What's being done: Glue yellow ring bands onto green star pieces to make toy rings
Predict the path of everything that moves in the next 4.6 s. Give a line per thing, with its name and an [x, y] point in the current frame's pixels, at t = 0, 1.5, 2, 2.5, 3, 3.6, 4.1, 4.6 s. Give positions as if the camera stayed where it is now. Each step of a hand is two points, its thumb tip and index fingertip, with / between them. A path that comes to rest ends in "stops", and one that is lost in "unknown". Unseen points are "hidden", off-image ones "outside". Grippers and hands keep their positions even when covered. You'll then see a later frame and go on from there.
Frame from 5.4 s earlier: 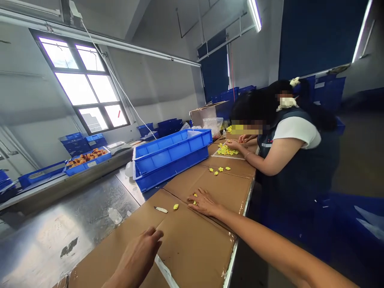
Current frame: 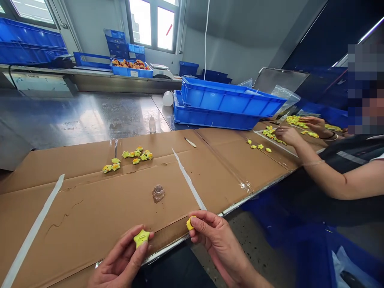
green star piece: [141, 238] [126, 248] [135, 244] [131, 245] [131, 243] [130, 243] [131, 245] [135, 248]
yellow ring band: [190, 224] [177, 228] [166, 193] [158, 189] [158, 190] [159, 189] [157, 189] [159, 185]
left hand: [148, 243]/[143, 226] [129, 251]/[123, 238] [133, 247]/[133, 229] [133, 246]/[132, 233] [134, 245]/[134, 232] [133, 247]/[133, 233] [134, 246]/[132, 235] [138, 246]/[136, 235]
right hand: [192, 217]/[189, 216] [175, 217]/[176, 221] [167, 189]/[165, 193] [159, 183]/[156, 188] [158, 184]/[156, 188] [159, 184]/[157, 189] [155, 183]/[157, 187] [155, 182]/[159, 183]

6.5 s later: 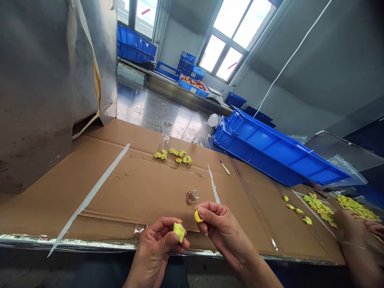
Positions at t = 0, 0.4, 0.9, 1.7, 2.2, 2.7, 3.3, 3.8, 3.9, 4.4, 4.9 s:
green star piece: [179, 232] [180, 229] [180, 229] [183, 228] [182, 228] [181, 229] [182, 229] [182, 230] [182, 231] [180, 232] [190, 257]
yellow ring band: [198, 216] [201, 193] [197, 192] [204, 190] [192, 219] [187, 223] [187, 225] hidden hidden hidden [201, 268]
left hand: [180, 231]/[181, 223] [185, 232]/[181, 219] [186, 233]/[183, 220] [187, 229]/[184, 218] [186, 231]/[183, 218] [182, 229]/[183, 219] [182, 230]/[182, 219] [184, 231]/[183, 222] [183, 232]/[182, 223] [183, 231]/[183, 226] [196, 277]/[184, 248]
right hand: [197, 208]/[198, 220] [201, 189]/[201, 192] [198, 188]/[194, 193] [203, 183]/[204, 187] [193, 212]/[193, 214] [187, 215]/[187, 220] [187, 217]/[187, 225] [188, 222]/[185, 226] [188, 222]/[186, 228] [187, 222]/[183, 228] [214, 273]/[205, 265]

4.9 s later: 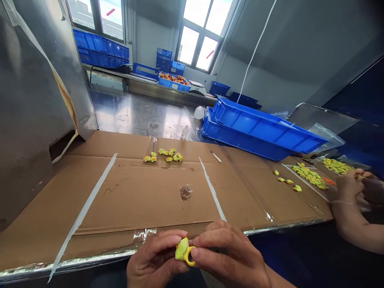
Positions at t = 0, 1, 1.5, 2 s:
green star piece: [182, 249] [190, 266] [189, 265] [188, 263]
yellow ring band: [190, 256] [197, 267] [196, 269] [194, 270]
left hand: [188, 265]/[176, 242] [199, 285]/[187, 255] unknown
right hand: [204, 257]/[192, 252] [206, 267]/[195, 265] [212, 286]/[209, 268] [205, 274]/[197, 263]

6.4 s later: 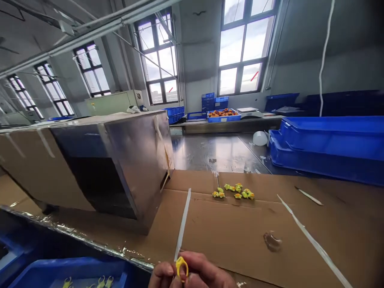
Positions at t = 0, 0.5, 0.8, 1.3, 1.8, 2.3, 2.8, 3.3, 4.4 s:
green star piece: [216, 194] [216, 194] [220, 194] [250, 271] outside outside outside outside outside
yellow ring band: hidden hidden hidden [320, 286] outside outside outside outside outside

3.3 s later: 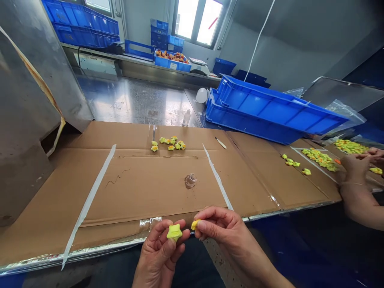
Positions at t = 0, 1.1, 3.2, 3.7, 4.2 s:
yellow ring band: [196, 225] [194, 222] [210, 172] [201, 176] [193, 176]
right hand: [197, 219]/[195, 220] [195, 215]/[194, 220] [209, 171]/[210, 176] [201, 171]/[202, 173] [194, 172]/[192, 177]

